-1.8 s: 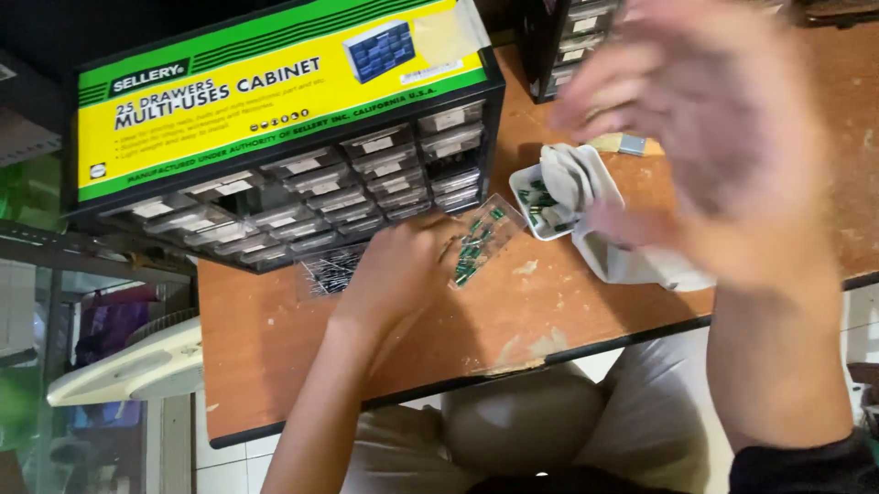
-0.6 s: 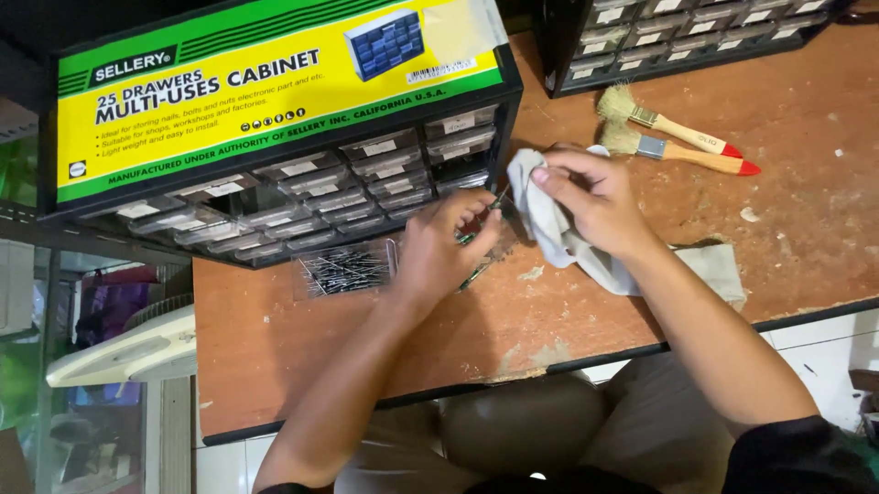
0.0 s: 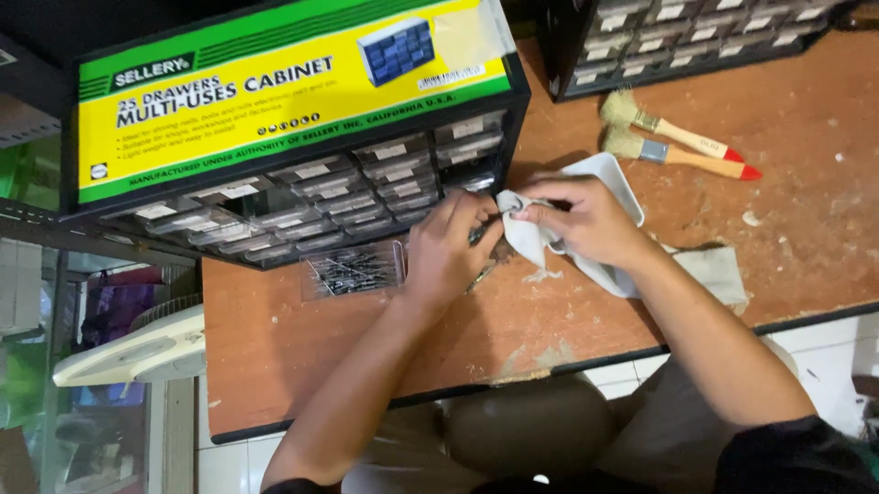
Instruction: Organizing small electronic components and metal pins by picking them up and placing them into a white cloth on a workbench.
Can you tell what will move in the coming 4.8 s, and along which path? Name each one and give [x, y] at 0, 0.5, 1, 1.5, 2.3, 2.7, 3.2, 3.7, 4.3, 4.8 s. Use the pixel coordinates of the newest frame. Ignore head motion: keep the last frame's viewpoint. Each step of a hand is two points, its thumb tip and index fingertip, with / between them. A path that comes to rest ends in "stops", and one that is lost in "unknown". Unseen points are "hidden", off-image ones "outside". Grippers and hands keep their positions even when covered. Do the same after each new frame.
white cloth: [536, 239] [551, 247] [558, 247] [589, 256] [592, 261] [594, 265] [596, 265] [595, 264] stops
left hand: [502, 219]/[494, 213] [509, 219]/[507, 214] [510, 213]/[511, 203] [502, 211]/[501, 209] [509, 213]/[508, 211] [511, 218]/[510, 216] [510, 218]/[508, 212] [510, 215]/[509, 212] [509, 210]/[509, 208] [522, 216]/[525, 212]
right hand: [516, 220]/[512, 210] [524, 213]/[526, 213] [524, 218]/[525, 203] [529, 211]/[528, 193] [525, 208]/[533, 209] [521, 215]/[528, 211] [524, 217]/[524, 201] [529, 207]/[532, 205] [532, 208]/[529, 203] [522, 219]/[521, 212]

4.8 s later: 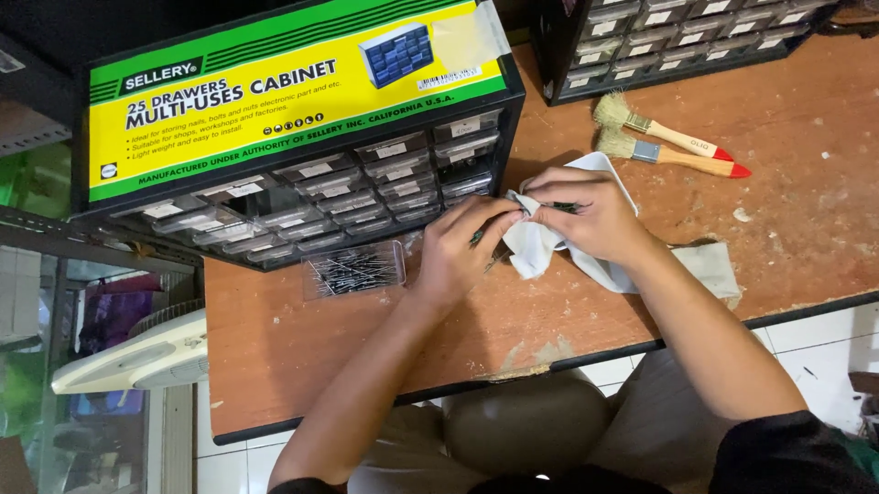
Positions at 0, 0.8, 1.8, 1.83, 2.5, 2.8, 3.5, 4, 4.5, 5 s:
white cloth: [584, 258] [588, 261] [586, 261] [586, 261] [595, 244] [616, 271] [617, 269] [608, 257] [591, 258] [591, 261]
small green capacitor: hidden hidden [508, 211] [507, 209] [511, 206] [527, 213] hidden hidden hidden hidden
left hand: [517, 213]/[521, 209] [514, 214]/[513, 197] [497, 206]/[500, 193] [491, 202]/[495, 189] [513, 219]/[496, 202] [522, 226]/[510, 208] [487, 260]/[485, 258] [509, 240]/[517, 228] [519, 230]/[521, 204] [510, 217]/[512, 198]
right hand: [517, 216]/[517, 209] [521, 215]/[528, 211] [523, 218]/[527, 212] [527, 216]/[530, 210] [591, 174]/[579, 168] [542, 218]/[533, 201] [570, 195]/[561, 178] [587, 190]/[569, 164] [542, 194]/[542, 173] [530, 201]/[534, 196]

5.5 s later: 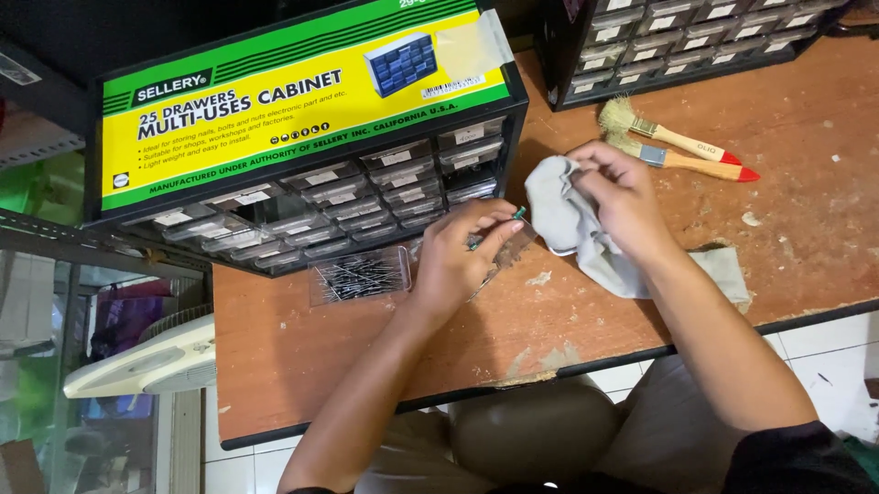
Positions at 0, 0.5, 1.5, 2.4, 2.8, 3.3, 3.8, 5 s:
white cloth: [593, 244] [582, 264] [578, 260] [576, 259] [576, 259] [572, 262] [575, 261] [578, 255]
left hand: [522, 225]/[516, 206] [512, 220]/[513, 208] [513, 215]/[507, 207] [501, 218]/[508, 215] [515, 226]/[511, 213] [516, 219]/[501, 214] [516, 220]/[509, 209] [502, 218]/[500, 204]
right hand: [575, 182]/[558, 169] [536, 222]/[526, 205] [532, 223]/[527, 207] [544, 220]/[533, 203] [530, 220]/[529, 210] [526, 230]/[528, 212] [529, 217]/[527, 210] [543, 194]/[534, 187]

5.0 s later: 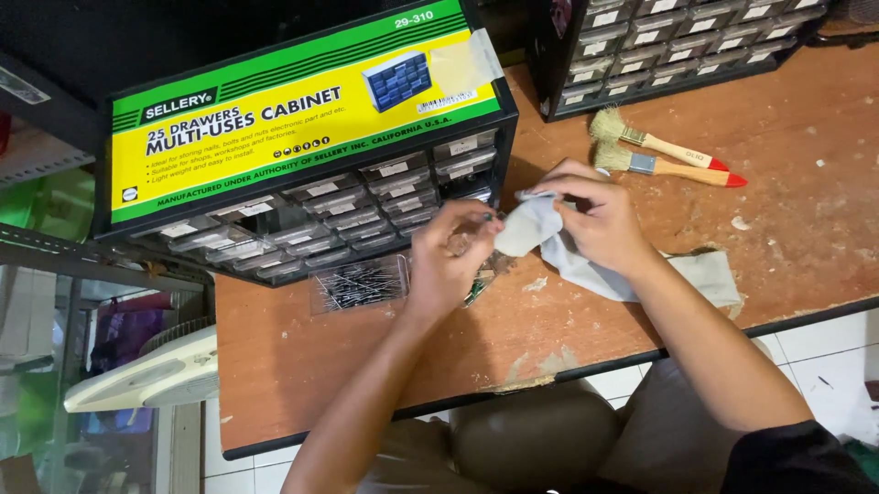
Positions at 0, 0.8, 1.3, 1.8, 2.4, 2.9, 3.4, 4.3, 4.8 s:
white cloth: [574, 261] [574, 264] [576, 259] [581, 261] [598, 249] [598, 250] [626, 248] [610, 255] [606, 248]
left hand: [499, 226]/[497, 212] [507, 226]/[510, 222] [505, 223]/[505, 220] [502, 221]/[505, 217] [485, 282]/[475, 278] [481, 287]/[475, 284] [486, 265]/[473, 285] [483, 263]/[477, 281] [476, 261]/[469, 286]
right hand: [538, 202]/[530, 196] [526, 223]/[520, 205] [553, 209]/[543, 217] [547, 205]/[543, 186] [594, 164]/[590, 165] [576, 182]/[595, 174] [630, 183]/[611, 176] [578, 209]/[562, 179] [590, 188]/[577, 175]

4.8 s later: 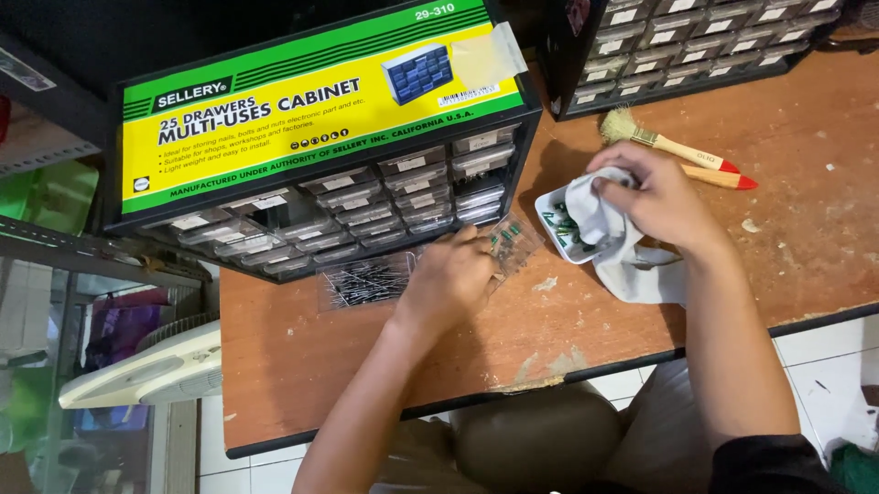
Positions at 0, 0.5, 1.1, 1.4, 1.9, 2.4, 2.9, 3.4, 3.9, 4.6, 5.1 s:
white cloth: [618, 250] [620, 246] [594, 255] [592, 257] [581, 271] [568, 275] stops
small green capacitor: hidden hidden hidden hidden [525, 241] [501, 253] [492, 252] [488, 246] [494, 253] [494, 246] hidden
left hand: [487, 261]/[479, 286] [507, 268]/[495, 259] [536, 243]/[538, 231] [537, 239]/[541, 234] [540, 244]/[536, 230] [530, 229]/[529, 227] [528, 232]/[530, 227] [530, 234]/[531, 226] [532, 238]/[533, 231] [526, 225]/[532, 217] [525, 227]/[528, 212]
right hand: [602, 190]/[590, 176] [602, 187]/[599, 158] [577, 205]/[576, 195] [595, 195]/[575, 184] [556, 240]/[542, 214] [545, 234]/[538, 214] [550, 229]/[541, 212] [550, 233]/[541, 221] [547, 237]/[540, 220] [555, 221]/[550, 204] [546, 227]/[542, 209]

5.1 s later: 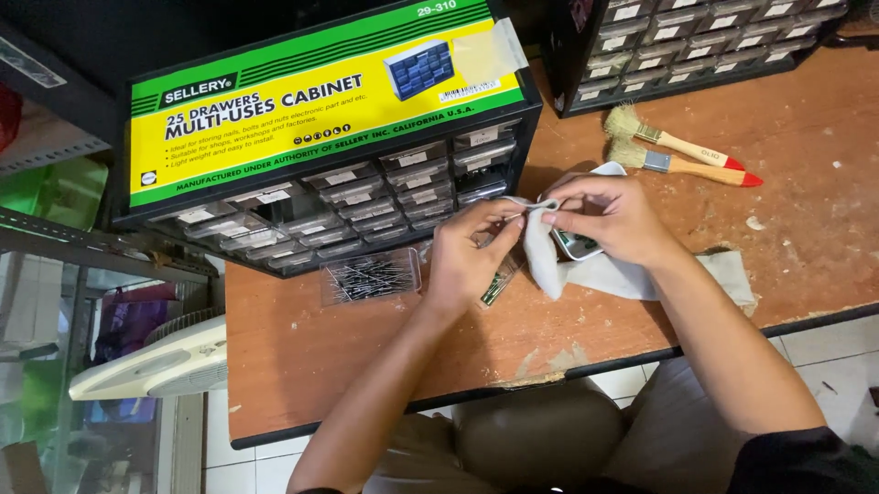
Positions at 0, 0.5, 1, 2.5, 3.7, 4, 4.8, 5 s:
white cloth: [566, 270] [566, 272] [566, 273] [565, 274] [568, 273] [570, 272] [644, 204] [637, 208]
left hand: [524, 222]/[528, 207] [523, 224]/[527, 212] [524, 226]/[530, 214] [517, 220]/[522, 212] [528, 226]/[529, 213] [533, 230]/[533, 221] [534, 236]/[578, 195] [522, 229]/[552, 203]
right hand: [546, 222]/[542, 205] [547, 221]/[545, 203] [549, 221]/[547, 202] [546, 221]/[541, 204] [541, 216]/[535, 209] [544, 228]/[544, 215] [704, 111]/[710, 115] [690, 116]/[699, 116]

